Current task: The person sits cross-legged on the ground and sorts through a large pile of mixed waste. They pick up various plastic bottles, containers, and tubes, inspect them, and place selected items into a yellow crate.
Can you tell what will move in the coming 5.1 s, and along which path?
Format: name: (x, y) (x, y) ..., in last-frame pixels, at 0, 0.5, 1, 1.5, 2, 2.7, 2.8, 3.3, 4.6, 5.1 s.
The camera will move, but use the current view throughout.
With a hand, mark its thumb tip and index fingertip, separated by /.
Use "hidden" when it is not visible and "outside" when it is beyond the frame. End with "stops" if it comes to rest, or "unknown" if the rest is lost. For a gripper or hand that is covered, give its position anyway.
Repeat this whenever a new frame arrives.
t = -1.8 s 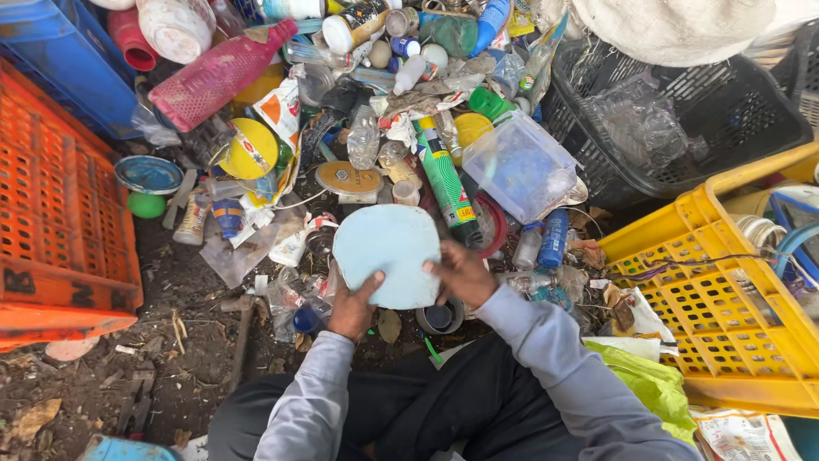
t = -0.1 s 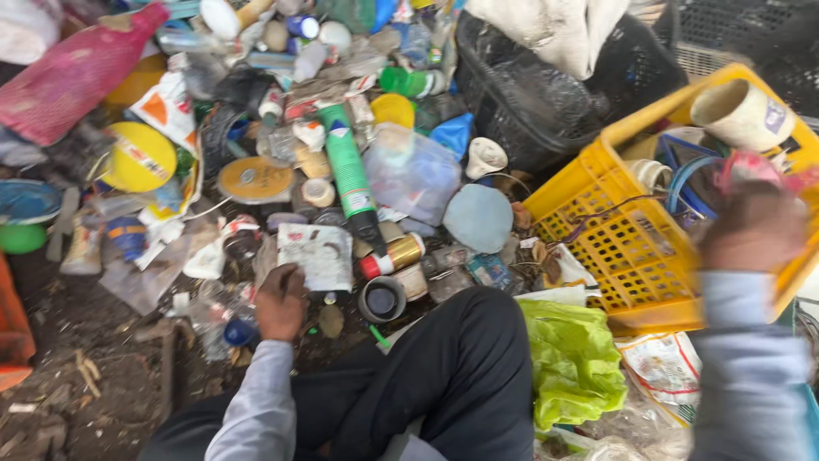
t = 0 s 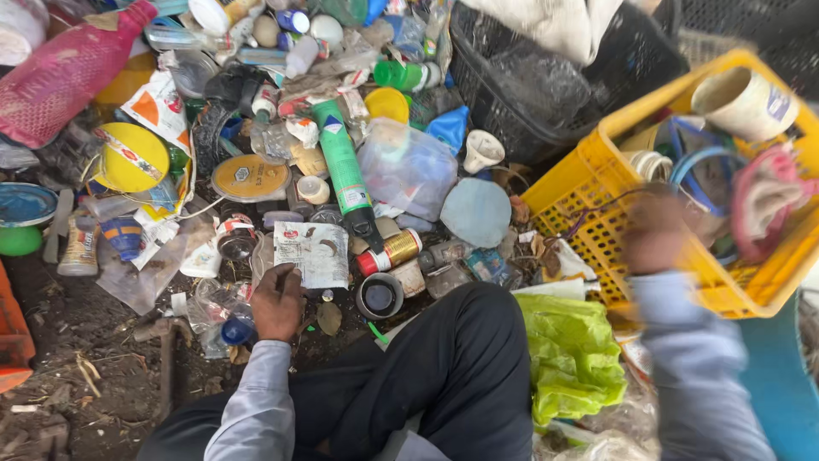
light blue round plastic plate: (476, 211) (537, 169) hidden hidden hidden hidden hidden hidden hidden hidden
translucent rectangular plastic lid: (407, 169) (407, 169) (407, 169) (352, 132) hidden hidden hidden hidden hidden hidden
small cream bottle: hidden hidden hidden hidden hidden (280, 266) (268, 262) (267, 255) (255, 253) (289, 255)
beige bottle with reddish top: (308, 158) (308, 158) (308, 158) (308, 158) (308, 158) (308, 158) (308, 158) (310, 205) (314, 200) (700, 168)
left hand: (295, 275)/(292, 268) (284, 279)/(280, 270) (289, 271)/(283, 264) (280, 264)/(275, 256) (286, 263)/(279, 254) (258, 256)/(258, 250) (264, 258)/(251, 251) (269, 254)/(252, 243) (268, 256)/(245, 245) (307, 265)/(279, 242)
right hand: (615, 222)/(648, 200) (551, 227)/(544, 216) (507, 188)/(514, 165) (470, 184)/(468, 170) (605, 203)/(619, 178) (315, 240)/(284, 219) (317, 209)/(303, 182) (329, 225)/(323, 182) (354, 210)/(337, 211) (618, 199)/(650, 184)

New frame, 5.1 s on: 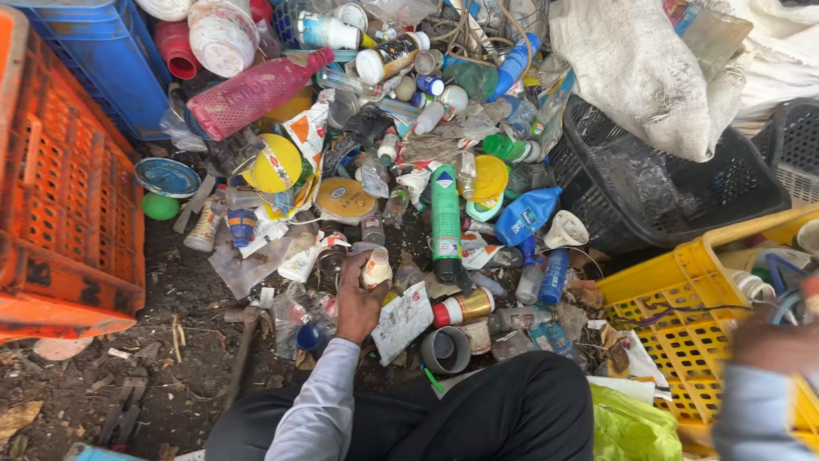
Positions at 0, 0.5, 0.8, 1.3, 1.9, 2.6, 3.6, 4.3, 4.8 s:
small cream bottle: (376, 269) (336, 258) (357, 262) (317, 259) (354, 262) (605, 40) hidden hidden hidden
beige bottle with reddish top: (810, 295) hidden hidden hidden (818, 327) stops
green spray can: (445, 220) (445, 220) (445, 220) (445, 220) (445, 220) (445, 220) (389, 272) (285, 297) outside
small clear yellowish bottle: (466, 174) (467, 169) (456, 150) hidden hidden hidden hidden hidden hidden
left hand: (388, 283)/(372, 255) (359, 273)/(339, 255) (362, 265)/(358, 252) (316, 257)/(312, 252) (366, 262)/(342, 240) (336, 261)/(340, 245) (395, 292)/(384, 256) (267, 294)/(269, 283) (78, 100)/(80, 94)
right hand: (701, 304)/(739, 297) (438, 199)/(463, 187) (450, 181)/(466, 171) (387, 205)/(376, 195) (529, 111)/(575, 66) (580, 85)/(629, 50) (409, 297)/(417, 247) (378, 331)/(386, 283) (398, 304)/(400, 265)

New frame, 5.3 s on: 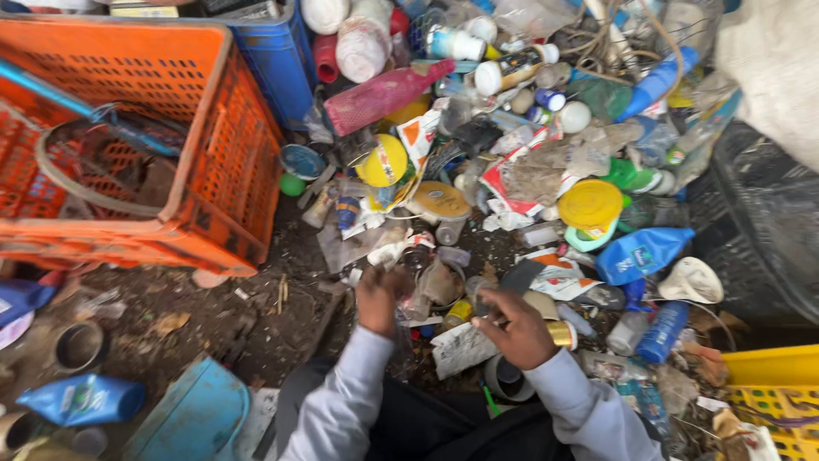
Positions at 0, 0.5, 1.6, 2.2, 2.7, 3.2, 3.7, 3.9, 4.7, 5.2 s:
round orange lid with white underside: (439, 200) (445, 204) hidden (506, 267) stops
small whitish plastic bottle: hidden hidden (540, 273) (553, 259) hidden hidden hidden hidden hidden hidden
clear plastic bottle: hidden hidden hidden hidden hidden hidden (388, 202) (455, 251) (513, 261) (503, 274)
small green translucent bottle: hidden hidden hidden hidden hidden hidden hidden hidden (506, 231) (513, 248)
left hand: (394, 266)/(394, 259) (438, 224)/(437, 204) (529, 243)/(519, 235) (525, 270)/(531, 264) (406, 270)/(396, 255) (399, 232)/(386, 219) (392, 215)/(374, 204) (446, 274)/(439, 258) (493, 247)/(493, 240) (406, 162)/(373, 140)
right hand: (476, 323)/(481, 291) (518, 280)/(526, 265) (561, 299)/(574, 273) (565, 252)/(557, 240) outside (525, 312)/(527, 304) (469, 306)/(472, 292) (479, 295)/(487, 263) (489, 277)/(509, 245) (485, 282)/(503, 259)

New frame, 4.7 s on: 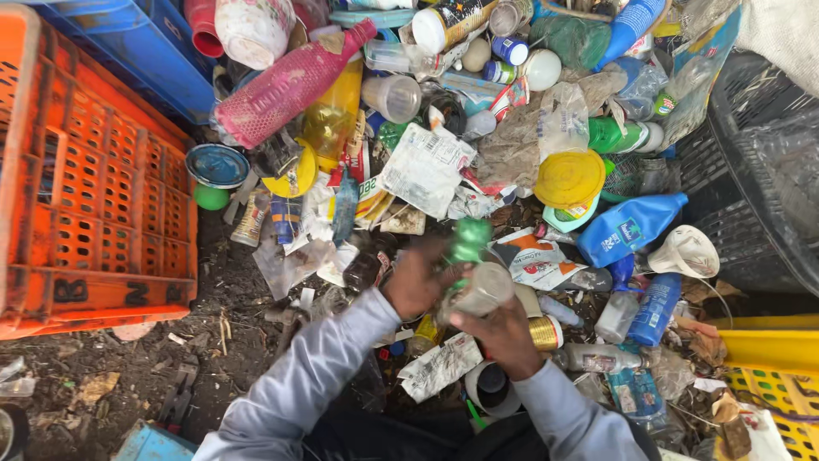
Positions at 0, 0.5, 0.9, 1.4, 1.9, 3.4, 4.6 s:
clear plastic bottle: (479, 292) (469, 302) (511, 311) hidden hidden hidden hidden
small green translucent bottle: (468, 241) (478, 267) (551, 258) hidden hidden hidden hidden
yellow translucent bottle: (333, 113) (331, 101) (402, 252) (446, 282) (638, 213) hidden hidden
flat blue oil bottle: (627, 229) (627, 229) (627, 229) (627, 229) (627, 229) (578, 201) (424, 365)
left hand: (454, 263)/(455, 252) (342, 153)/(296, 130) (393, 331)/(374, 289) (434, 349)/(409, 299) (445, 353)/(433, 301) (408, 324)/(406, 303) (416, 355)/(425, 333)
right hand: (451, 318)/(473, 269) (447, 318)/(468, 280) (498, 308)/(530, 276) (567, 197)/(581, 151) (579, 233)/(578, 218) (546, 235)/(576, 218) (437, 403)/(429, 358)

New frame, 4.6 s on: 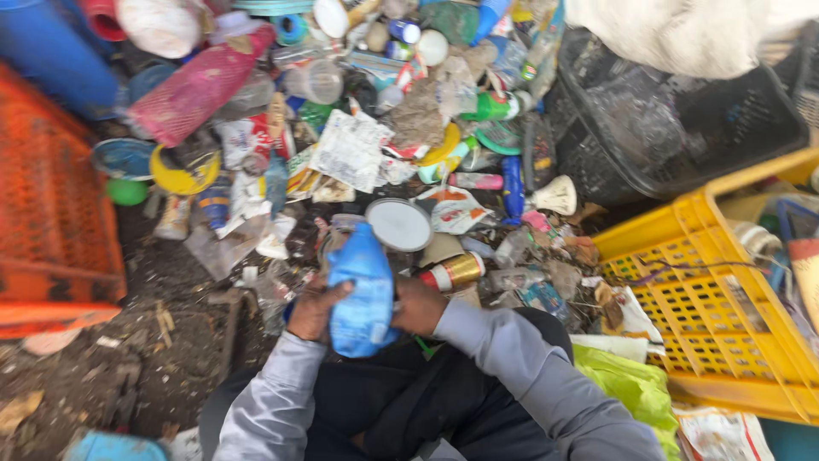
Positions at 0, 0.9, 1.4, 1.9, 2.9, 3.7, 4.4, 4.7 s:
small frosted bottle with white cap: (514, 245) (513, 216) (519, 217) (527, 219) hidden hidden hidden hidden
slim clear bottle: (516, 278) (516, 278) (504, 288) (518, 258) hidden hidden hidden hidden
small translucent tube bottle: hidden (340, 248) (310, 266) (328, 249) (414, 276) hidden hidden hidden
mint dish soap bottle with green cap: (445, 163) (445, 163) (445, 163) (445, 163) (445, 163) (432, 185) (354, 267) (340, 264)
round yellow lid: (442, 145) (442, 145) (442, 145) (442, 145) (442, 145) (435, 154) (374, 242) (364, 243)
green bottle with white label: (493, 106) (493, 106) (493, 106) (493, 106) (493, 106) (493, 106) (493, 106) (485, 126)
left hand: (351, 286)/(358, 269) (344, 266)/(334, 252) (295, 265)/(307, 251) (318, 257)/(315, 252) (403, 292)/(403, 271) (372, 271)/(371, 258) (348, 258)/(351, 245) (340, 254)/(315, 228)
right hand: (377, 327)/(365, 291) (511, 241)/(520, 215) (519, 309)/(500, 281) (508, 270)/(512, 238) (427, 271)/(425, 256) (447, 191)/(440, 169) (416, 221)/(418, 216) (491, 130)/(495, 104)

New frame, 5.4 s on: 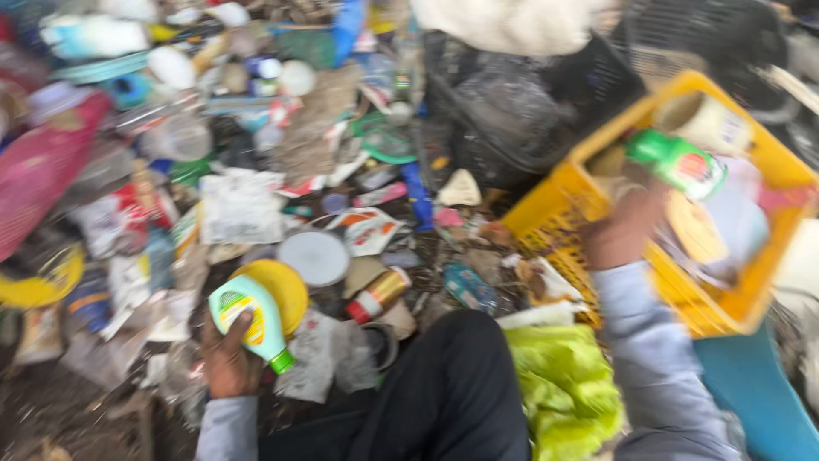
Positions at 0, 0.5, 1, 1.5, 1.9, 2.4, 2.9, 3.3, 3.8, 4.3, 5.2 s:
round orange lid with white underside: (312, 259) (312, 259) (312, 259) (312, 259) (303, 252) (171, 357) (248, 331) stops
mint dish soap bottle with green cap: (251, 320) (431, 320) (546, 253) (653, 191) hidden hidden hidden hidden hidden hidden hidden
round yellow lid: (275, 295) (448, 293) hidden hidden hidden hidden hidden hidden hidden hidden hidden
green bottle with white label: (676, 161) (627, 144) (627, 144) (627, 144) hidden hidden hidden hidden hidden hidden hidden
left hand: (255, 310)/(235, 285) (411, 313)/(382, 277) (304, 333)/(274, 314) (280, 335)/(260, 325) (256, 338)/(232, 333) (172, 372)/(152, 379) (220, 343)/(160, 346) (333, 353)/(338, 345) (301, 349)/(303, 340) outside outside
right hand: (565, 211)/(609, 168) (436, 330)/(463, 273) unknown

